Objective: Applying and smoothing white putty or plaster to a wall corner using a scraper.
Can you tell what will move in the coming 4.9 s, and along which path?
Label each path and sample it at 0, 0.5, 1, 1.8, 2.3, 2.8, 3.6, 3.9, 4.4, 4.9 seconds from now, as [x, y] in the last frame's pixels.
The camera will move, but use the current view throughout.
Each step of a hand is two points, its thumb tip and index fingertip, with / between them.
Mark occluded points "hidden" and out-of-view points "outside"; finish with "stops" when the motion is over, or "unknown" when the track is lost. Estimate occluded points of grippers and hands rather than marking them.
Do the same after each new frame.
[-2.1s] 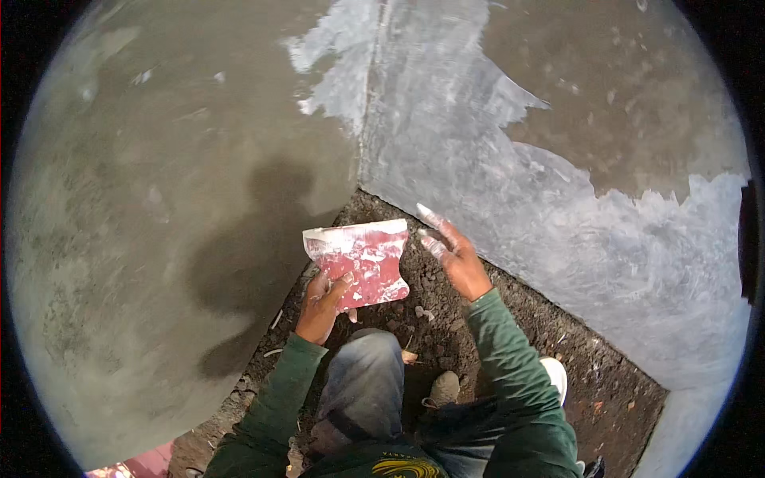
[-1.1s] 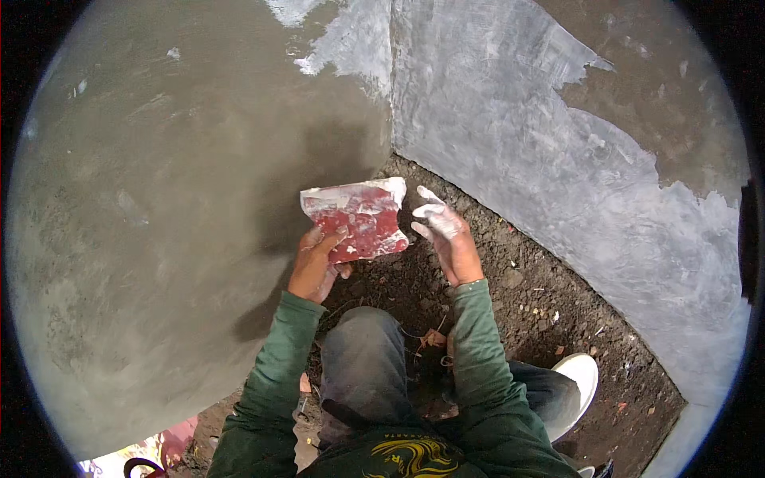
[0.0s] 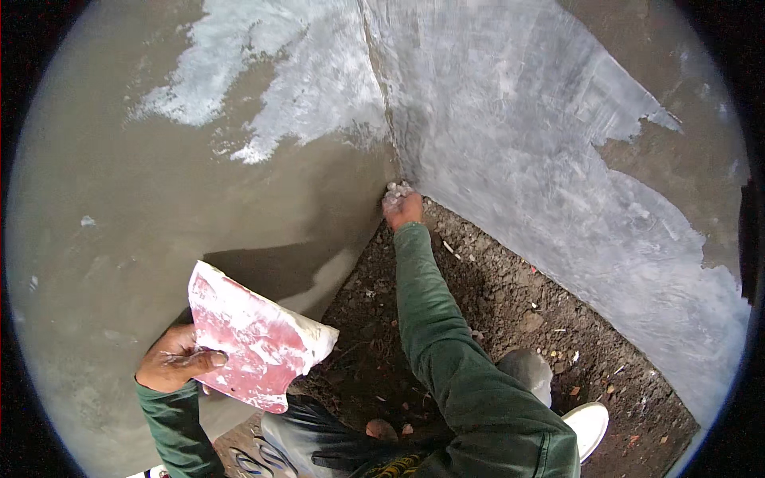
red putty scraper: [253, 338] [253, 334] [239, 341] [225, 345] [249, 337] [288, 319] [229, 347] [254, 351] [309, 407] outside
left hand: [219, 362]/[227, 346] [222, 353]/[229, 338] [208, 354]/[212, 339] [201, 361]/[207, 345] [214, 353]/[220, 338] [222, 349]/[228, 332] [205, 369]/[210, 347] [221, 374]/[227, 360] [257, 419]/[268, 387] unknown
right hand: [400, 188]/[400, 181] [384, 142]/[381, 144] [393, 199]/[397, 191] [360, 154]/[369, 149] [388, 170]/[394, 168] [393, 194]/[401, 191] [358, 143]/[372, 137] [436, 205]/[437, 184] [527, 425]/[498, 378] unknown

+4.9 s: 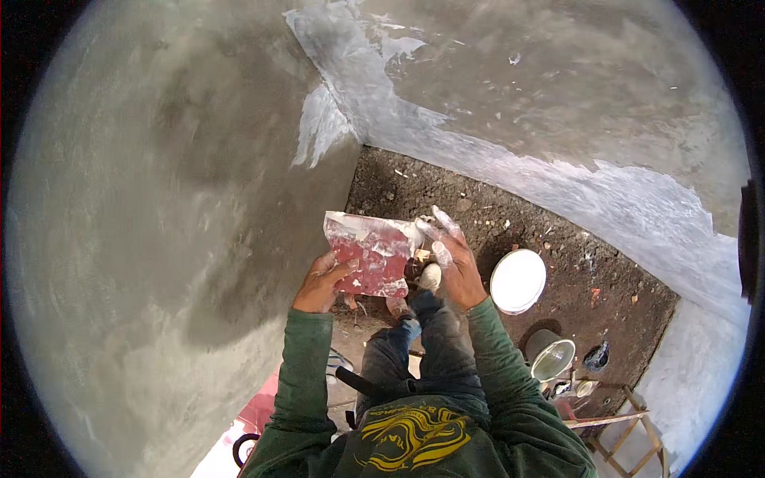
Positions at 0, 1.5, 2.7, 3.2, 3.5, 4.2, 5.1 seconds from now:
red putty scraper: [373, 253] [343, 268] [361, 297] [342, 288] [330, 283] [336, 278] [365, 296]
left hand: [350, 262]/[349, 250] [342, 271]/[336, 272] [332, 305]/[333, 300] [328, 305]/[329, 302] [334, 299]/[332, 299] [339, 298]/[335, 278] [343, 296]/[336, 279]
right hand: [438, 246]/[426, 225] [371, 141]/[362, 137] [337, 138]/[341, 127] [351, 145]/[346, 141] [361, 148]/[361, 144] [372, 147]/[368, 145] [325, 124]/[333, 111]

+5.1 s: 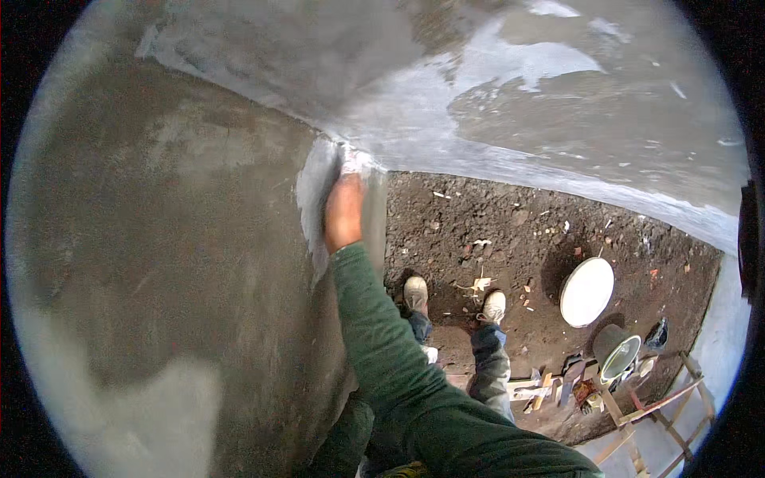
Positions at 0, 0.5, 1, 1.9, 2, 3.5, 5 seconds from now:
red putty scraper: [430, 355] [421, 350] [408, 342] [447, 340] [443, 339] hidden hidden
left hand: [406, 362]/[394, 342] [398, 374]/[386, 357] [401, 355]/[389, 342] [436, 354]/[430, 336] [432, 351]/[426, 333] [395, 370]/[382, 350] [366, 389]/[367, 382]
right hand: [335, 179]/[341, 155] [367, 185]/[369, 169] [469, 237]/[460, 208] [501, 319]/[491, 293] [498, 320]/[489, 290] [357, 153]/[339, 141] [318, 188]/[318, 166]

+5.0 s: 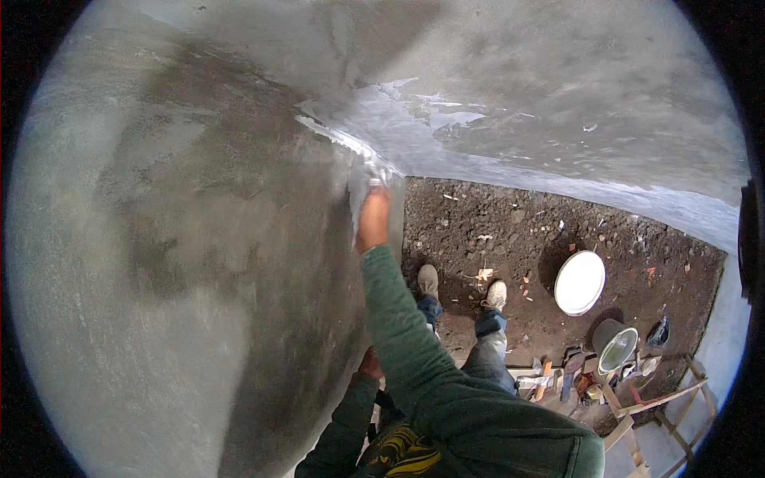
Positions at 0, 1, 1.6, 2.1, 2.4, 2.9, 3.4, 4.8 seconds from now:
red putty scraper: hidden hidden hidden [389, 317] [397, 311] hidden hidden [447, 316]
left hand: [388, 346]/[389, 342] [401, 322]/[400, 321] [399, 336]/[398, 334] [406, 339]/[396, 324] [405, 337]/[399, 327] [394, 335]/[389, 326] [399, 341]/[394, 331] [448, 349]/[443, 328]
right hand: [367, 176]/[367, 162] [339, 170]/[345, 146] [343, 178]/[356, 144] [350, 133]/[326, 121] [354, 127]/[330, 117] [272, 124]/[262, 97] [310, 122]/[295, 127] [508, 307]/[521, 257]

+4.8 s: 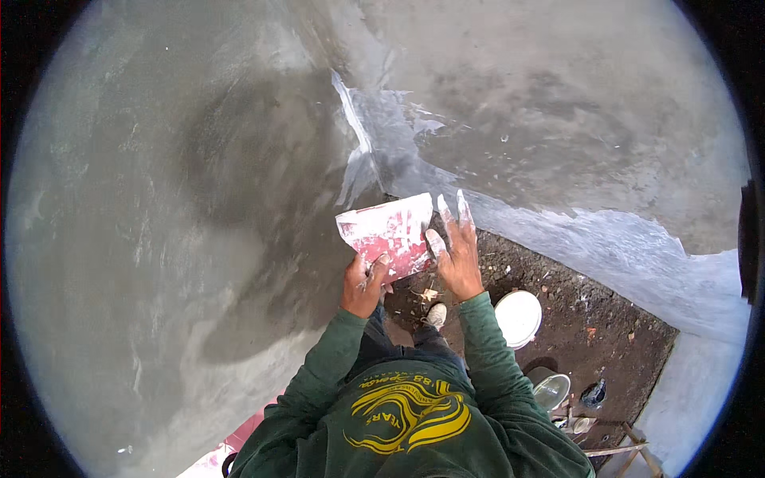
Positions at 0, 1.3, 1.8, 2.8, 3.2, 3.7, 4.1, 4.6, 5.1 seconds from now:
red putty scraper: [388, 237] [389, 233] [361, 255] [372, 240] [365, 282] [368, 271] [370, 276] [365, 284] [365, 280]
left hand: [384, 258]/[383, 251] [400, 271]/[392, 254] [360, 273]/[349, 258] [368, 257]/[363, 243] [364, 294]/[353, 283] [365, 285]/[357, 274] [367, 287]/[352, 273] [361, 295]/[351, 284] [356, 293]/[347, 282]
right hand: [431, 236]/[442, 202] [403, 244]/[395, 214] [360, 114]/[352, 102] [353, 46]/[347, 17] [343, 71]/[338, 33] [345, 75]/[347, 36] [333, 90]/[346, 54] [338, 92]/[346, 60] [332, 118]/[340, 103]

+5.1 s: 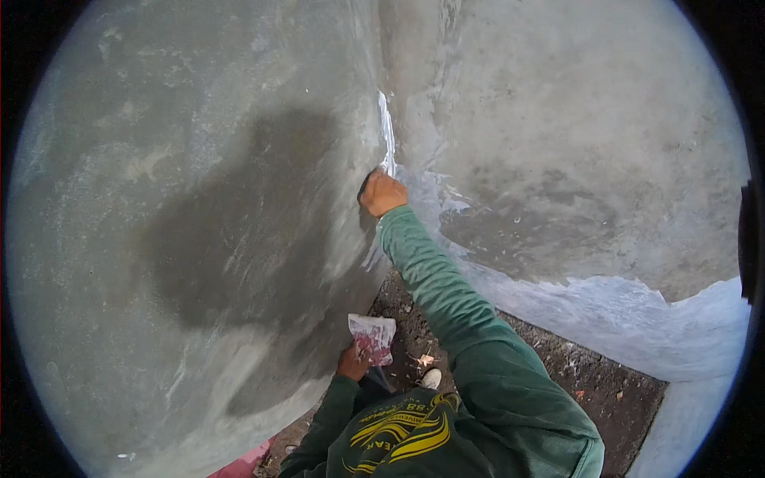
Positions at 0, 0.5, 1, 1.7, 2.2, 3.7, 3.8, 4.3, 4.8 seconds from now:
red putty scraper: [372, 339] [367, 344] [364, 340] [360, 329] [407, 274] [372, 244] [390, 239] [390, 242] [393, 244]
left hand: [363, 351]/[354, 341] [365, 354]/[354, 344] [368, 347]/[356, 338] [364, 334]/[359, 328] [400, 292]/[401, 285] [302, 205]/[308, 172] [304, 205]/[310, 171] [300, 204]/[305, 171] [295, 205]/[303, 172]
right hand: [362, 189]/[369, 177] [362, 179]/[373, 157] [347, 215]/[346, 183] [369, 262]/[360, 247] [426, 285]/[420, 277] [387, 261]/[384, 249] [393, 254]/[391, 242] [395, 257]/[393, 244] [400, 255]/[398, 244]

